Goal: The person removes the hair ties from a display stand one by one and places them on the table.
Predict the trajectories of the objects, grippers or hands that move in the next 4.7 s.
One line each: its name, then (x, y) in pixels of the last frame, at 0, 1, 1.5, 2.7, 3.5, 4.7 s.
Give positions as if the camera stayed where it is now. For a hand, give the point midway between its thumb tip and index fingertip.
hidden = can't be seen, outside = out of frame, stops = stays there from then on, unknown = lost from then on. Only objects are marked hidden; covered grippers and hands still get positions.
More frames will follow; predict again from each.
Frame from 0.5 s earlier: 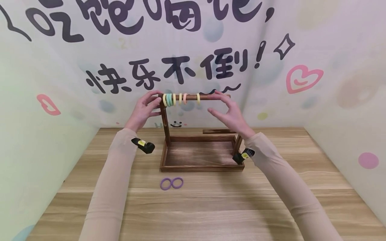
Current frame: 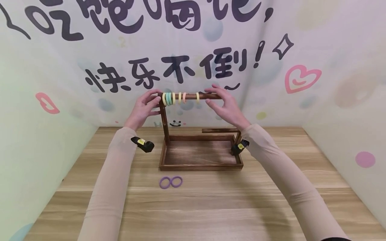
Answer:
pale yellow hair tie: (198, 96) (198, 96) (198, 98) (210, 96) (228, 95) (244, 103)
right hand: (205, 96) (197, 97) (196, 98) (208, 96) (225, 95) (243, 103)

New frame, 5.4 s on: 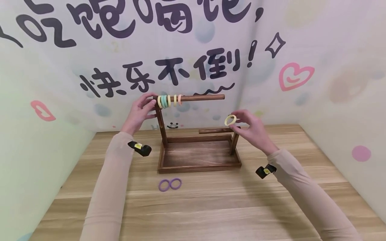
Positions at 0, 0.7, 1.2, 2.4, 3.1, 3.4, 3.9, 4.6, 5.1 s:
pale yellow hair tie: (230, 120) (216, 134) (206, 150) (187, 173) (185, 178) (185, 180) (186, 182) stops
right hand: (230, 120) (216, 135) (206, 150) (187, 173) (185, 179) (185, 179) (186, 181) (187, 180) (185, 174)

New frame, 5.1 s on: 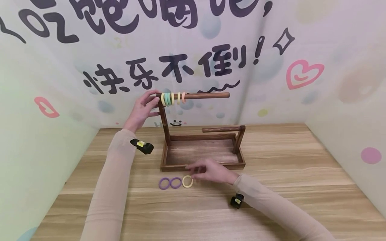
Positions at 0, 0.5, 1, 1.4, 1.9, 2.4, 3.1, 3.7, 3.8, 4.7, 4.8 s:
right hand: (189, 173) (189, 166) (189, 156) (191, 144) (193, 126) (193, 109) (188, 95) stops

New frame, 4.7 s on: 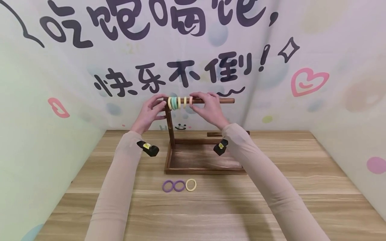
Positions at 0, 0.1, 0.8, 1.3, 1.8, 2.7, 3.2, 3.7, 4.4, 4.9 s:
peach pink hair tie: (191, 102) (192, 101) (199, 99) (208, 98) (219, 100) (234, 99) (241, 100) (241, 105) (233, 114) (228, 123)
right hand: (190, 100) (191, 100) (197, 98) (207, 97) (217, 98) (232, 98) (239, 99) (238, 103) (232, 113) (226, 123)

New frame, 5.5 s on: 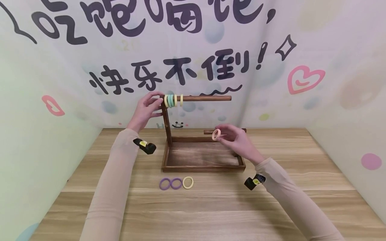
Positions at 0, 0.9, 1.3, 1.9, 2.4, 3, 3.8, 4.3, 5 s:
peach pink hair tie: (216, 135) (206, 149) (203, 157) (200, 167) (197, 176) (198, 181) stops
right hand: (216, 135) (205, 149) (203, 157) (200, 167) (197, 177) (197, 180) (198, 182) (197, 181) (195, 171)

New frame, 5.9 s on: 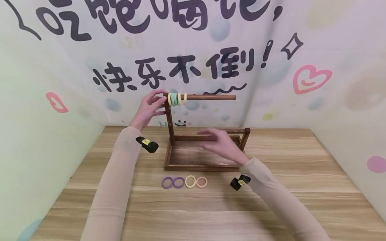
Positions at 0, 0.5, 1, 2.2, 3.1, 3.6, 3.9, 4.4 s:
pale yellow hair tie: (185, 98) (185, 98) (185, 98) (186, 98) (189, 97) (195, 96) (198, 96) (205, 96)
right hand: (198, 139) (200, 110) (193, 99) (184, 97) (186, 96) (192, 95) (195, 95) (203, 95)

